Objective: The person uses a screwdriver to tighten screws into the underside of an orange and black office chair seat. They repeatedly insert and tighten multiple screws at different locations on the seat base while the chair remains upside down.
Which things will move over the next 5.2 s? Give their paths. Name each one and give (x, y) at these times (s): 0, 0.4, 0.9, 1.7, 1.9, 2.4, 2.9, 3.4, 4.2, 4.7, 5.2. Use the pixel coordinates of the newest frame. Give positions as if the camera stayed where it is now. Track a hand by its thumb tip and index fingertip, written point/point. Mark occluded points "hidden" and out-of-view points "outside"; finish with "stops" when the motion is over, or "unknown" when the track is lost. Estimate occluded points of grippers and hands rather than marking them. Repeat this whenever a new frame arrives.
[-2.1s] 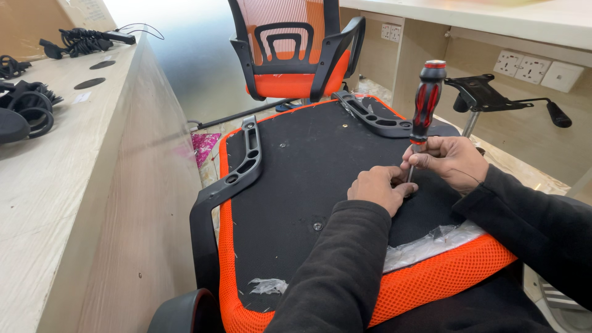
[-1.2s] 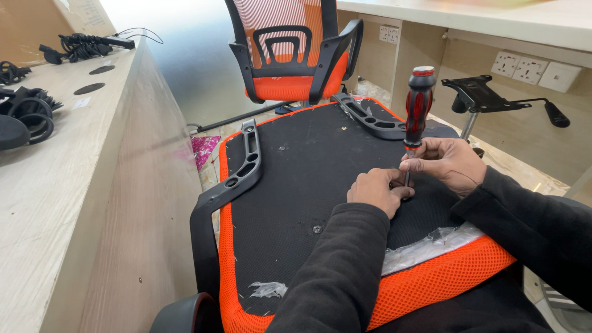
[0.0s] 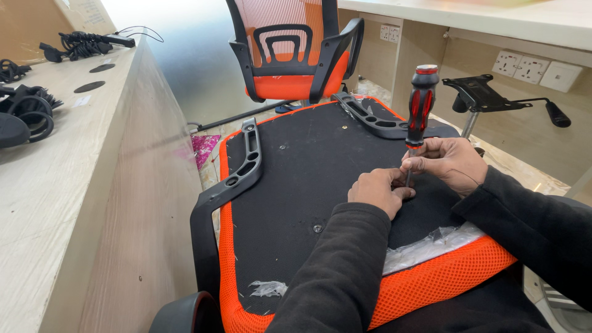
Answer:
red and black screwdriver: (417, 127) (414, 115) (334, 138) (319, 163) (315, 164) (315, 161) (305, 164) (309, 166) (288, 168) (292, 170) (292, 169)
left hand: (413, 194)/(408, 184) (327, 208)/(322, 200) (288, 238)/(286, 226) (319, 237)/(313, 229) (321, 235)/(314, 227) (320, 231)/(313, 225) (321, 233)/(312, 227) (319, 232)/(310, 225) (322, 227)/(313, 229) (324, 227)/(310, 233) (324, 226)/(310, 225)
right hand: (411, 164)/(409, 161) (387, 142)/(386, 145) (322, 159)/(323, 167) (313, 193)/(314, 196) (312, 206)/(313, 199) (311, 203)/(314, 200) (311, 203)/(311, 202) (309, 206)/(310, 203) (293, 173)/(283, 186) (295, 188)/(292, 179) (298, 185)/(295, 172)

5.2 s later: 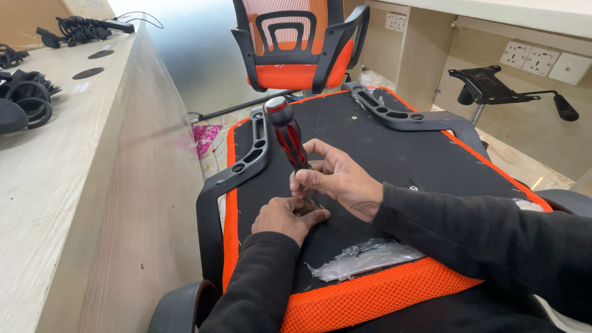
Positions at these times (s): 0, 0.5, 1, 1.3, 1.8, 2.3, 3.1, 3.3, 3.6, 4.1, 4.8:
left hand: (327, 215)/(313, 214) (330, 216)/(312, 215) (328, 216)/(318, 216) (328, 213)/(317, 212) (327, 212)/(317, 209) (330, 214)/(314, 212) (333, 215)/(317, 214) (332, 216)/(319, 215) (335, 219)/(318, 216) (334, 215)/(318, 216) (322, 204)/(321, 196)
right hand: (303, 173)/(300, 160) (302, 174)/(295, 159) (302, 175)/(295, 164) (307, 162)/(291, 170) (310, 159)/(296, 164) (306, 168)/(298, 158) (307, 170)/(297, 160) (309, 165)/(295, 166) (310, 159)/(296, 164) (307, 170)/(301, 156) (307, 182)/(297, 170)

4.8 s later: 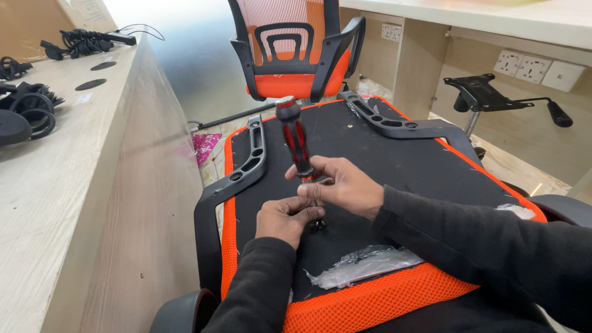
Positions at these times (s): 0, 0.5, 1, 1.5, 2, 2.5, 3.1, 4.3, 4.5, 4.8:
red and black screwdriver: (302, 160) (295, 164) (300, 159) (303, 159) (305, 161) (309, 157) (313, 156) (305, 158) (310, 153) (304, 155)
left hand: (320, 212)/(318, 204) (325, 218)/(319, 212) (327, 220)/(317, 214) (325, 219)/(316, 213) (325, 220)/(316, 215) (324, 220)/(316, 213) (326, 226)/(324, 219) (324, 221)/(317, 213) (325, 220)/(322, 210) (324, 220)/(317, 211)
right hand: (303, 191)/(294, 179) (309, 194)/(305, 189) (308, 192)/(308, 188) (307, 193)/(308, 187) (308, 194)/(306, 185) (313, 191)/(309, 182) (313, 187)/(313, 182) (310, 191)/(310, 187) stops

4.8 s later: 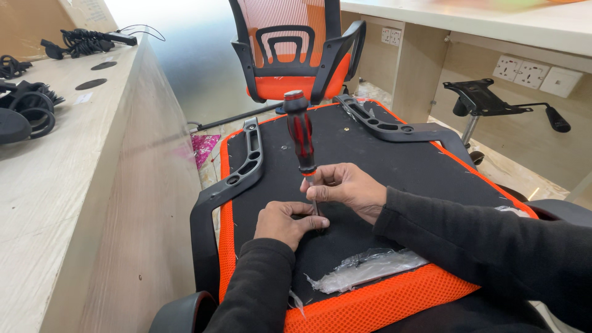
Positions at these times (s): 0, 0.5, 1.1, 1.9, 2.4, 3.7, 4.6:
right hand: (312, 193)/(308, 189) (311, 192)/(305, 196) (310, 199)/(306, 200) (310, 198)/(316, 197) (311, 201)/(307, 202) (311, 200)/(310, 194) (310, 187)/(306, 199)

